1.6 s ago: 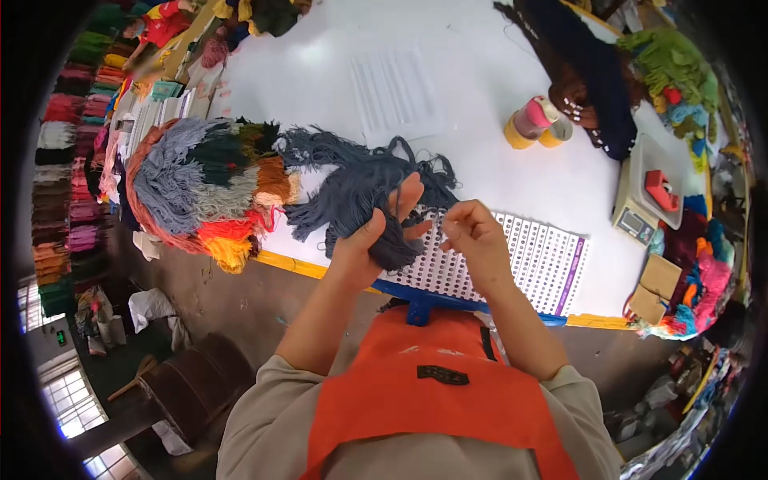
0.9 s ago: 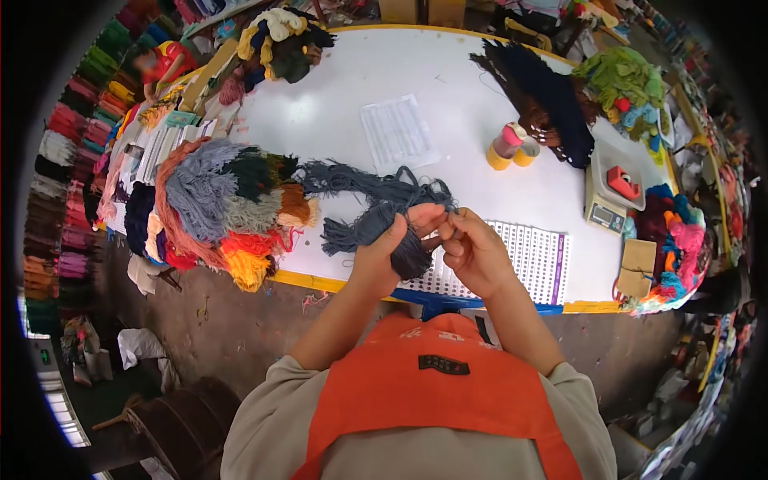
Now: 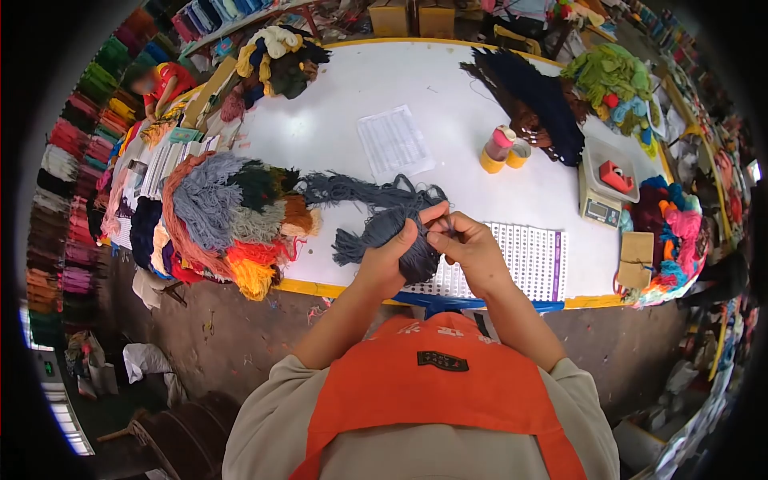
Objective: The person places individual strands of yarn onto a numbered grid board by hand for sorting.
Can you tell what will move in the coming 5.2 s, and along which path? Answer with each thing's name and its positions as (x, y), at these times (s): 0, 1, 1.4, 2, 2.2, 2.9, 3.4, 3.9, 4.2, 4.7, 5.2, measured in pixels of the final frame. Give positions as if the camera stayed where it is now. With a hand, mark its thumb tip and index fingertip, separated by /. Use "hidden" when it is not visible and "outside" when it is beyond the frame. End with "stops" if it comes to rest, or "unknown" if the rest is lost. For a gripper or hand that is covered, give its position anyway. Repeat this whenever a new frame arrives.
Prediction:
large blue-gray yarn bundle: (392, 240) (393, 232) (394, 231) (397, 234) (397, 234) (389, 227) (324, 239) (333, 220) (411, 218) (421, 220) (425, 215)
small bunch of blue-gray yarn strands: hidden hidden hidden hidden hidden (433, 223) (494, 247) (572, 265) (548, 245) (543, 243) (542, 241)
left hand: (408, 218)/(442, 210) (413, 214)/(439, 206) (422, 223)/(437, 210) (410, 211)/(439, 211) (412, 214)/(437, 215) (404, 211)/(420, 216) (248, 190)/(255, 193) (283, 193)/(295, 191) (456, 217)/(458, 221) (476, 221)/(474, 221) (467, 215)/(467, 217)
right hand: (431, 238)/(430, 233) (434, 224)/(428, 218) (443, 219)/(432, 212) (439, 237)/(432, 221) (447, 231)/(437, 215) (456, 241)/(452, 248) (618, 231)/(615, 237) (603, 232)/(600, 231) (491, 219)/(492, 221) (484, 220)/(485, 217) (487, 224)/(483, 222)

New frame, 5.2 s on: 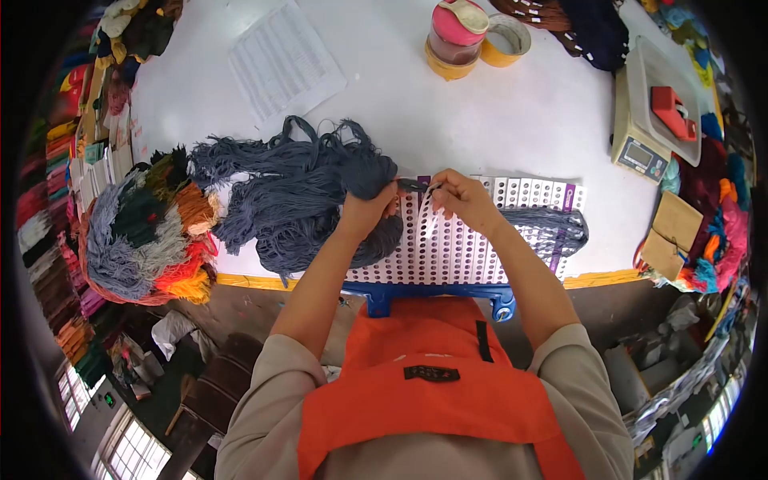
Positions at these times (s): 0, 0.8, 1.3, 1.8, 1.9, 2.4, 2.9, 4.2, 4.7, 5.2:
large blue-gray yarn bundle: (318, 206) (323, 210) (276, 212) (311, 191) (310, 194) (231, 241) (205, 391) (212, 439) (213, 448) (213, 452)
small bunch of blue-gray yarn strands: (540, 222) (527, 223) (341, 177) (392, 193) (385, 197) (307, 122) stops
left hand: (398, 185)/(400, 186) (421, 208)/(424, 209) (255, 174)/(258, 167) (392, 194)/(387, 185) (364, 197)/(355, 193) (200, 229)/(227, 205) (215, 419)/(247, 363) (232, 458)/(240, 452) (223, 465)/(244, 461) (212, 467)/(241, 462)
right hand: (438, 194)/(433, 188) (424, 208)/(429, 186) (421, 206)/(433, 186) (430, 187)/(432, 185) (430, 185)/(432, 186) (425, 189)/(430, 183) (265, 396)/(263, 390) (255, 475)/(252, 465) (261, 465)/(255, 454) (259, 478)/(253, 463)

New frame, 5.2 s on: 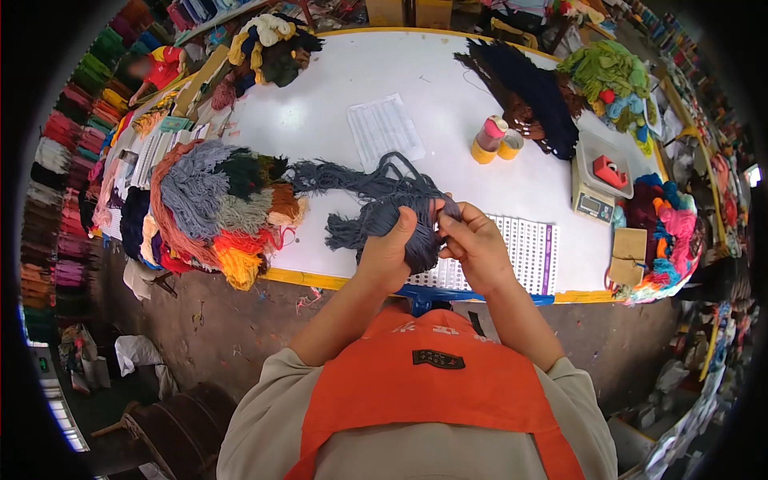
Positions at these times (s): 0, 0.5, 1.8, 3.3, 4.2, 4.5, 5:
large blue-gray yarn bundle: (386, 226) (388, 226) (373, 226) (350, 209) (413, 216) (422, 211) (424, 204)
small bunch of blue-gray yarn strands: (450, 210) (450, 213) (436, 212) (565, 266) (543, 240) stops
left hand: (407, 208)/(437, 203) (420, 214)/(434, 206) (406, 214)/(417, 207) (330, 191)/(337, 190) (469, 217)/(467, 221) (474, 213)/(473, 213) (466, 204)/(466, 206)
right hand: (445, 218)/(438, 215) (442, 222)/(436, 213) (423, 223)/(421, 216) (583, 229)/(582, 223) (481, 212)/(481, 210) stops

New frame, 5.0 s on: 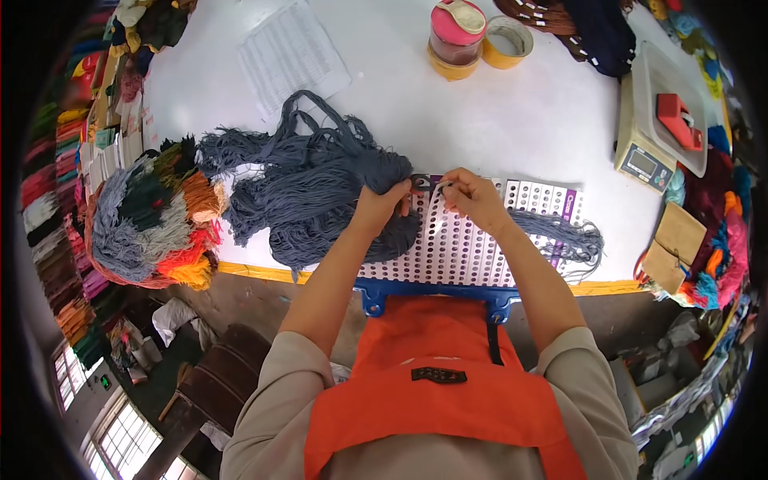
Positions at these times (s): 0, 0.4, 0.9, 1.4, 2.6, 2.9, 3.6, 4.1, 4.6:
large blue-gray yarn bundle: (330, 202) (331, 203) (323, 208) (305, 181) (239, 258) (201, 345) (202, 431) (208, 427) (204, 441)
small bunch of blue-gray yarn strands: (550, 230) (544, 229) (464, 204) (398, 179) (372, 128) stops
left hand: (410, 181)/(412, 183) (429, 205)/(437, 201) (389, 194)/(398, 199) (365, 168)/(369, 164) (237, 253)/(273, 219) (194, 374)/(256, 296) (209, 449)/(234, 440) (220, 448)/(240, 436) (200, 465)/(239, 440)
right hand: (447, 190)/(443, 185) (444, 192)/(441, 184) (436, 201)/(443, 184) (435, 201)/(442, 184) (431, 192)/(438, 175) (296, 336)/(295, 313) (255, 461)/(255, 453) (249, 453)/(245, 442) (254, 450)/(255, 441)

